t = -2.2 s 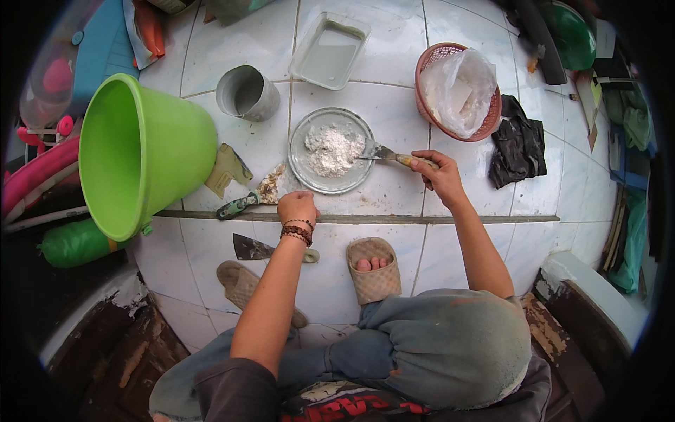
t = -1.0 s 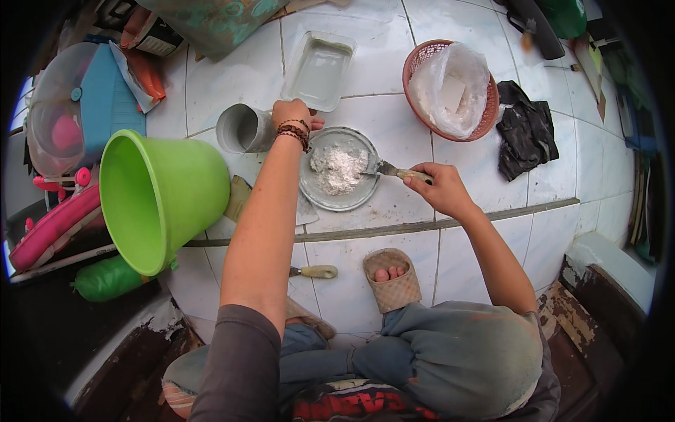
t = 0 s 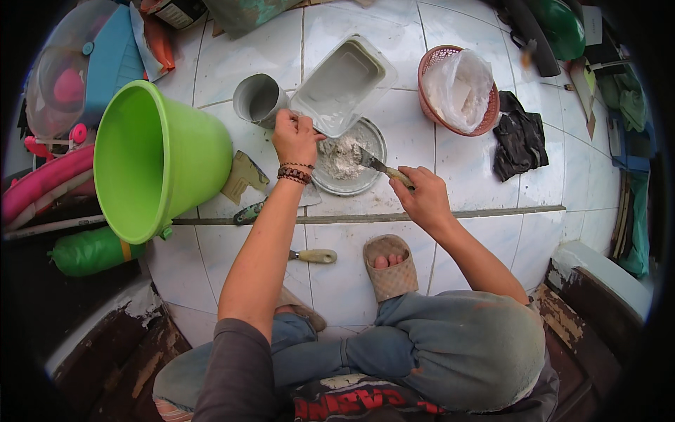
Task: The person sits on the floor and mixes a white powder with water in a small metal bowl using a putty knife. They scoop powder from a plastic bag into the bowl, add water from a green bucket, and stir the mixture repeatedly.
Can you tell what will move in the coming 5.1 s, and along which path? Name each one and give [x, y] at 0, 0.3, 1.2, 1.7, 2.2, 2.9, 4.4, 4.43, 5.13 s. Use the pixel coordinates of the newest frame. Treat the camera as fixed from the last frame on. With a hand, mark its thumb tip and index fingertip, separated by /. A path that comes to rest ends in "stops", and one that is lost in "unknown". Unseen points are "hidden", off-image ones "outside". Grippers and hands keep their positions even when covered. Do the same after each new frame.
clear rectangular plastic container: [341, 87] [340, 89] [350, 97] [359, 98] [358, 95] [360, 96] [354, 102] [354, 101] [348, 87]
narrow putty knife with yellowish handle: [386, 170] [383, 168] [374, 168] [381, 163] [376, 162] [375, 165] [367, 175] [367, 174] [375, 159]
left hand: [306, 115]/[302, 116] [302, 119]/[299, 123] [308, 125]/[305, 129] [316, 129]/[311, 128] [315, 127]/[309, 128] [312, 131]/[307, 130] [306, 136]/[304, 139] [305, 136]/[303, 138] [297, 125]/[294, 127]
right hand: [396, 181]/[402, 168] [391, 180]/[395, 167] [381, 179]/[385, 168] [385, 172]/[389, 160] [381, 174]/[385, 162] [386, 178]/[385, 161] [379, 185]/[380, 170] [378, 187]/[379, 172] [382, 176]/[383, 160]

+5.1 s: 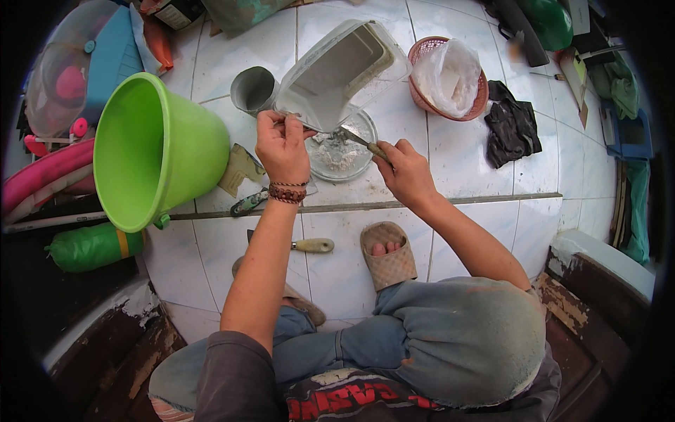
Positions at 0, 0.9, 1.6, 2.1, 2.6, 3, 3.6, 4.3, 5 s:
clear rectangular plastic container: [340, 75] [344, 73] [349, 72] [348, 68] [352, 66] [343, 56] [348, 64] [337, 62] [337, 62]
narrow putty knife with yellowish handle: [369, 147] [362, 149] [362, 146] [369, 142] [362, 149] [369, 142] [362, 150] [344, 121] [333, 130]
left hand: [293, 113]/[290, 115] [295, 110]/[291, 111] [298, 110]/[294, 112] [295, 104]/[292, 108] [298, 103]/[295, 108] [301, 84]/[297, 88] [319, 77]/[319, 85] [309, 182]/[310, 187] [342, 182]/[352, 184]
right hand: [376, 163]/[377, 147] [373, 163]/[372, 150] [370, 160]/[370, 148] [376, 157]/[378, 145] [373, 162]/[373, 149] [378, 159]/[378, 144] [382, 168]/[373, 154] [356, 127]/[353, 121] [349, 136]/[342, 129]

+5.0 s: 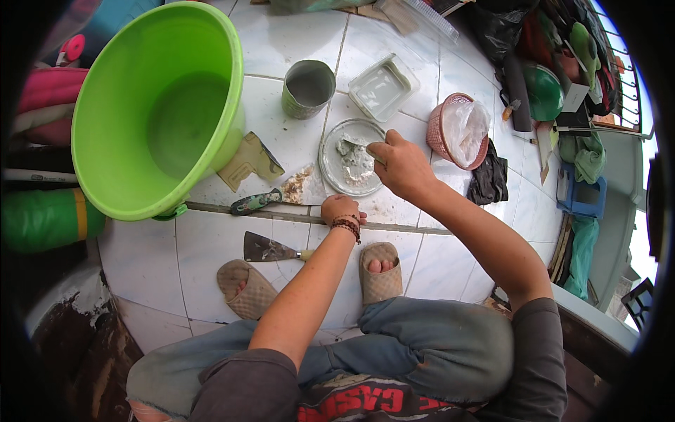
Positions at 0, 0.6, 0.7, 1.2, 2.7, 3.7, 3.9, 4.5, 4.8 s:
right hand: [381, 159]/[375, 150] [382, 149]/[369, 139] [378, 154]/[366, 147] [381, 167]/[365, 159] [372, 174]/[359, 167] [378, 164]/[362, 156] [380, 159]/[368, 149] [386, 171]/[375, 158] [385, 160]/[376, 145]

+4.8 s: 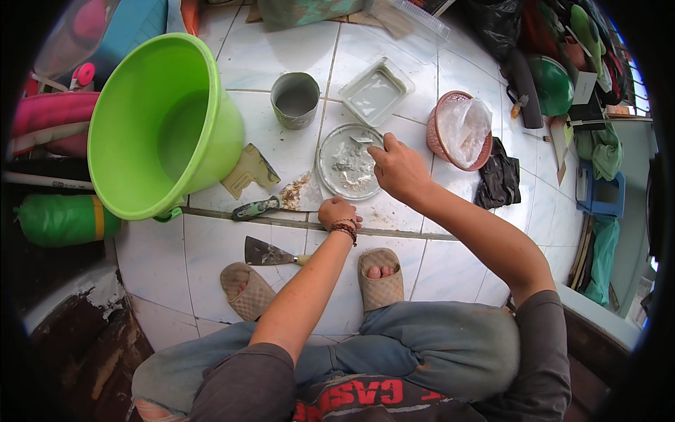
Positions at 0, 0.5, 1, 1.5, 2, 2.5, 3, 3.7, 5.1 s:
narrow putty knife with yellowish handle: [370, 148] [372, 159] [381, 149] [381, 145] [396, 165] [398, 165] [398, 184] [397, 179] [388, 185]
wide rusty scraper with green-black handle: [275, 202] [275, 202] [275, 202] [275, 202] [275, 202] [275, 202] [284, 199] [271, 212] [362, 195]
left hand: [336, 195]/[345, 204] [335, 195]/[346, 205] [335, 196]/[344, 201] [333, 194]/[344, 204] [333, 194]/[339, 202] [329, 194]/[333, 202] [288, 189]/[276, 187] [262, 229]/[245, 213] [366, 218]/[353, 211]
right hand: [379, 165]/[369, 151] [381, 169]/[377, 155] [387, 156]/[386, 145] [389, 149]/[388, 142] [409, 170]/[405, 167] [409, 169]/[410, 169] [415, 180]/[410, 195] [412, 177]/[402, 196] [395, 194]/[400, 213]

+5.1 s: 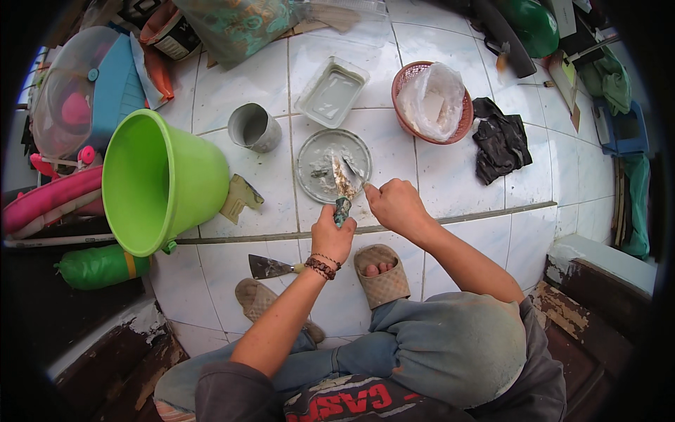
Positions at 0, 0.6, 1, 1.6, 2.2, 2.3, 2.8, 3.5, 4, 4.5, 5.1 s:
narrow putty knife with yellowish handle: [362, 181] [383, 161] [348, 176] [354, 184] [390, 166] [386, 173] [360, 182] [377, 167] [384, 151] [340, 154] [387, 165]
wide rusty scraper with green-black handle: [344, 196] [315, 195] [321, 199] [319, 196] [312, 198] [312, 197] [310, 201] [306, 200] [282, 213] [281, 210] [277, 209]
left hand: [349, 218]/[338, 214] [316, 219]/[307, 215] [323, 222]/[314, 218] [323, 218]/[317, 217] [304, 225]/[298, 213] [302, 225]/[299, 214] [297, 218]/[299, 211] [297, 226]/[291, 215] [286, 235]/[277, 238] [287, 230]/[278, 233] [283, 228]/[274, 232]
right hand: [369, 189]/[383, 206] [391, 175]/[399, 169] [361, 204]/[358, 179] [371, 212]/[364, 188] [405, 182]/[405, 166] [402, 190]/[398, 172] [372, 202]/[366, 184] [390, 174]/[390, 166] [389, 151]/[394, 146] [349, 145]/[353, 141] [401, 158]/[402, 165]

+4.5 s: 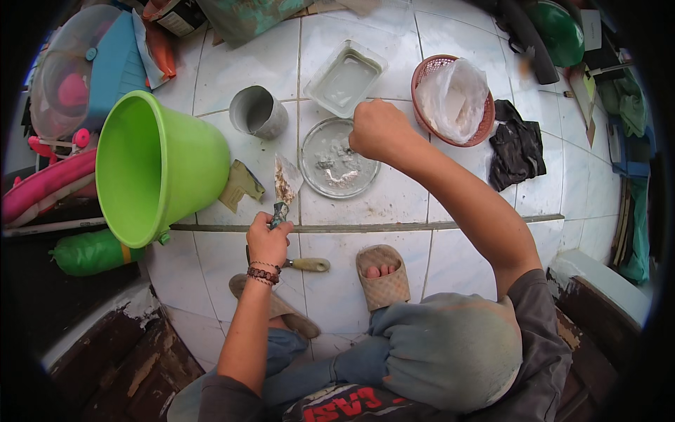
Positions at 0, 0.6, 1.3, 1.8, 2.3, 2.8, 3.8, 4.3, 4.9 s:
narrow putty knife with yellowish handle: [350, 148] [399, 162] [382, 158] [400, 162] [391, 156] [386, 161] [400, 153] [376, 132] [378, 126]
wide rusty scraper with green-black handle: [283, 200] [278, 200] [269, 216] stops
shallow round metal mixing bowl: [340, 158] [340, 158] [340, 158] [340, 158] [325, 152] [330, 155] [335, 168] stops
left hand: [288, 224]/[278, 226] [284, 221]/[275, 225] [272, 231]/[262, 230] [309, 186]/[311, 190] [311, 185]/[309, 188] [314, 185]/[308, 188] [305, 179]/[301, 179] [308, 191]/[303, 190] [309, 183]/[306, 174]
right hand: [361, 138]/[366, 134] [415, 156]/[415, 163] [403, 149]/[400, 153] [414, 159]/[411, 164] [406, 152]/[403, 155] [403, 157]/[399, 159] [411, 150]/[411, 149] [383, 119]/[389, 122] [380, 111]/[385, 114]

